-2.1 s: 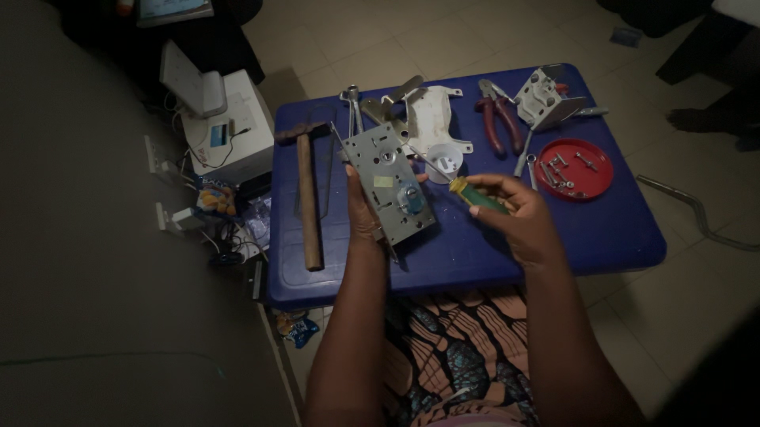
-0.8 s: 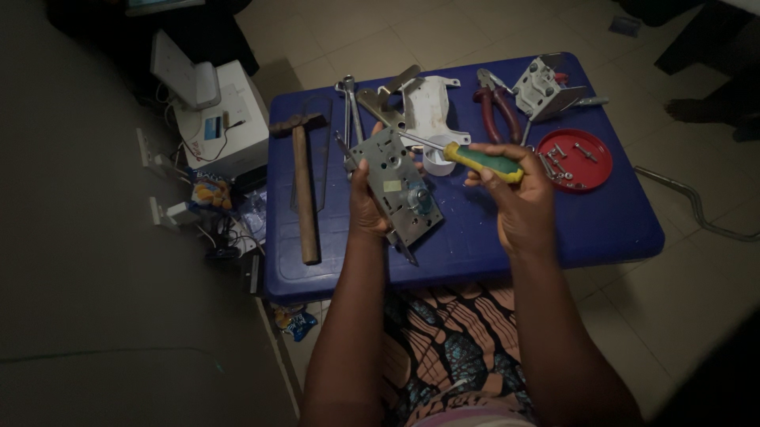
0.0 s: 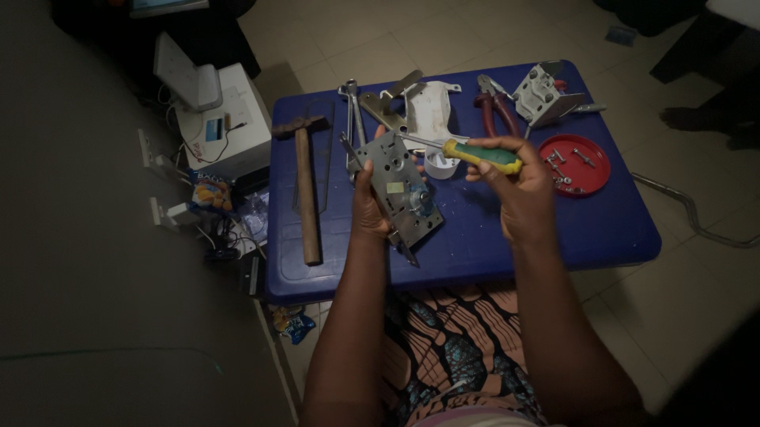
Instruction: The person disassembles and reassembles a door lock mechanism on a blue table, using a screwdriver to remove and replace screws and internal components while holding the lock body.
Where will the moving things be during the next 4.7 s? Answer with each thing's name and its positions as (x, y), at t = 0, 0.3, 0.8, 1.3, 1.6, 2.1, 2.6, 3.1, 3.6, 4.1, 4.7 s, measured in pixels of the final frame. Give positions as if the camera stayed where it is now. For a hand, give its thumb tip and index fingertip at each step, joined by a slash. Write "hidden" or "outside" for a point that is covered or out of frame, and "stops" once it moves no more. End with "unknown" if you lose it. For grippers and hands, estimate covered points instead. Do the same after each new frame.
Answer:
green and yellow screwdriver: (465, 151) (468, 153) (479, 173) (478, 176) (470, 173) (460, 167) (455, 159) (457, 160) stops
right hand: (479, 162)/(486, 144) (483, 160)/(488, 144) (500, 164)/(507, 153) (498, 165)/(505, 154) (489, 169)/(497, 154) (465, 164)/(473, 156) (467, 146)/(470, 137) (485, 169)/(480, 142) (495, 162)/(504, 128) (492, 163)/(506, 130) (498, 164)/(511, 126)

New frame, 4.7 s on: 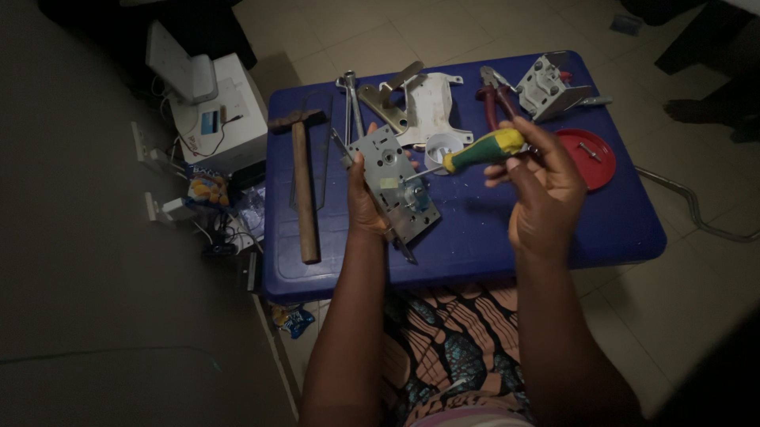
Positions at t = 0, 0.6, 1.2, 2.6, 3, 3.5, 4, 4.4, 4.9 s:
green and yellow screwdriver: (467, 157) (466, 156) (465, 161) (469, 160) (469, 163) (505, 156) (474, 164) stops
right hand: (504, 162)/(519, 123) (492, 166)/(516, 125) (483, 169)/(507, 130) (492, 170)/(519, 120) (490, 165)/(517, 136) (539, 153)/(564, 131) (499, 166)/(525, 140) (501, 164)/(527, 139) (496, 165)/(520, 141)

